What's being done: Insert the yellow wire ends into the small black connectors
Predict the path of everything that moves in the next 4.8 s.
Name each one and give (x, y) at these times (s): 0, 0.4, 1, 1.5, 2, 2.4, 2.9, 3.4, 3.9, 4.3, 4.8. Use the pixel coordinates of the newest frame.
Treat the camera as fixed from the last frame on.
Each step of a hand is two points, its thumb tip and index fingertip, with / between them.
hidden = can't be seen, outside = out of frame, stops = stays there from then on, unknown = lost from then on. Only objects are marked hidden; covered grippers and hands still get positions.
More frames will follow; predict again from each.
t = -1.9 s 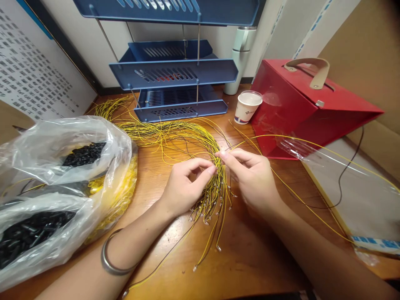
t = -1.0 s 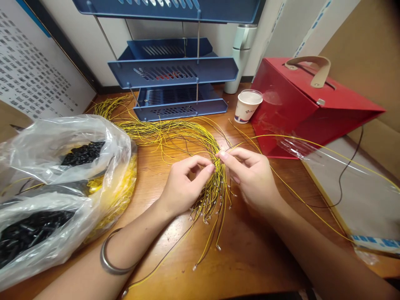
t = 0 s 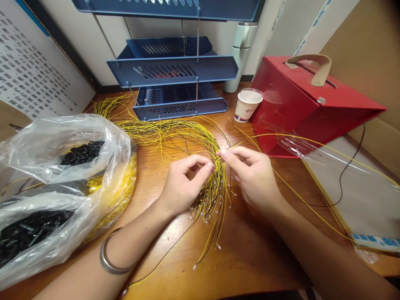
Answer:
single yellow and black wire lead: (294, 137) (294, 136) (293, 136) (293, 136) (293, 137) (292, 137) (292, 138) (296, 154) (296, 167) (296, 172) (297, 173)
left hand: (214, 166)/(214, 171) (214, 166)/(213, 172) (213, 164)/(213, 169) (217, 169)/(216, 171) (216, 168)/(215, 172) (216, 168)/(215, 171) (216, 168)/(216, 173) (210, 164)/(209, 174) (215, 175)/(210, 184) (213, 171)/(207, 182) (214, 167)/(210, 173)
right hand: (219, 154)/(221, 163) (221, 153)/(222, 161) (220, 153)/(222, 161) (219, 154)/(221, 162) (219, 155)/(221, 163) (218, 156)/(220, 162) (218, 157)/(219, 161) (223, 162)/(228, 169) (218, 176)/(213, 175) (218, 174)/(216, 179) (219, 170)/(218, 174)

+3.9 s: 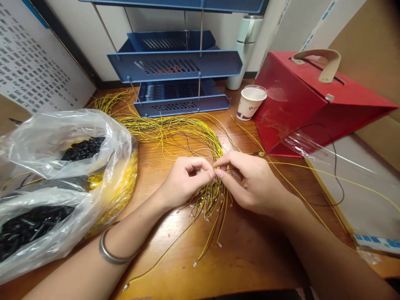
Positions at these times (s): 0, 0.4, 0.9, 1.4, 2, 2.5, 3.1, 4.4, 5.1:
left hand: (216, 173)/(212, 182) (215, 169)/(209, 179) (216, 165)/(212, 171) (216, 164)/(219, 159) (215, 161)/(213, 164) (214, 162)/(215, 165) (211, 163)/(210, 163) (214, 164)/(214, 168) (214, 162)/(211, 171)
right hand: (219, 174)/(215, 173) (220, 172)/(218, 177) (222, 167)/(220, 172) (217, 163)/(219, 168) (215, 162)/(219, 163) (217, 158)/(219, 160) (220, 161)/(220, 166) (220, 166)/(217, 167) (219, 166)/(215, 168)

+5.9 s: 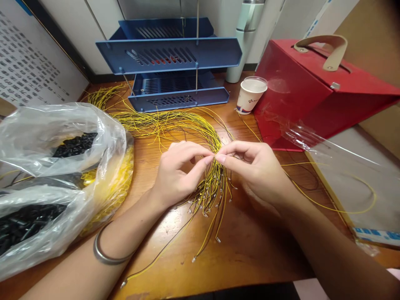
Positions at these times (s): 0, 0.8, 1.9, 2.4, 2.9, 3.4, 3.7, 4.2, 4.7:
left hand: (212, 159)/(214, 160) (202, 149)/(210, 160) (215, 157)/(212, 158) (207, 151)/(212, 165) (212, 158)/(214, 159) (212, 156)/(209, 166) (210, 156)/(211, 159) (211, 156)/(208, 168) (212, 158)/(209, 166)

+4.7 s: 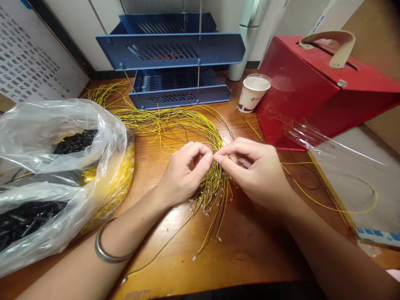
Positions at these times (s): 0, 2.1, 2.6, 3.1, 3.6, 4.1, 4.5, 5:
small black connector: hidden hidden hidden (184, 146) (209, 143) (208, 146) (198, 142) (210, 149)
right hand: (218, 158)/(215, 161) (214, 166)/(213, 170) (215, 165)/(213, 169) (217, 160)/(216, 163) (222, 152)/(220, 155) (226, 148)/(224, 150) (220, 153)/(219, 154) (223, 151)/(220, 151)

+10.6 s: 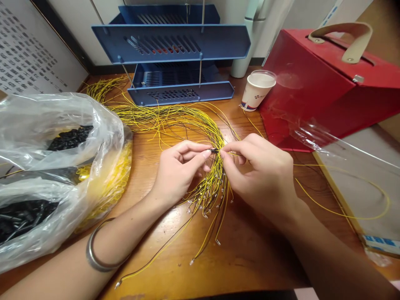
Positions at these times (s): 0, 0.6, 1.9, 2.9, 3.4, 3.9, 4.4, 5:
right hand: (228, 152)/(223, 155) (228, 152)/(223, 155) (225, 154)/(221, 155) (224, 156)/(218, 146) (228, 153)/(225, 156) (227, 152)/(224, 157) stops

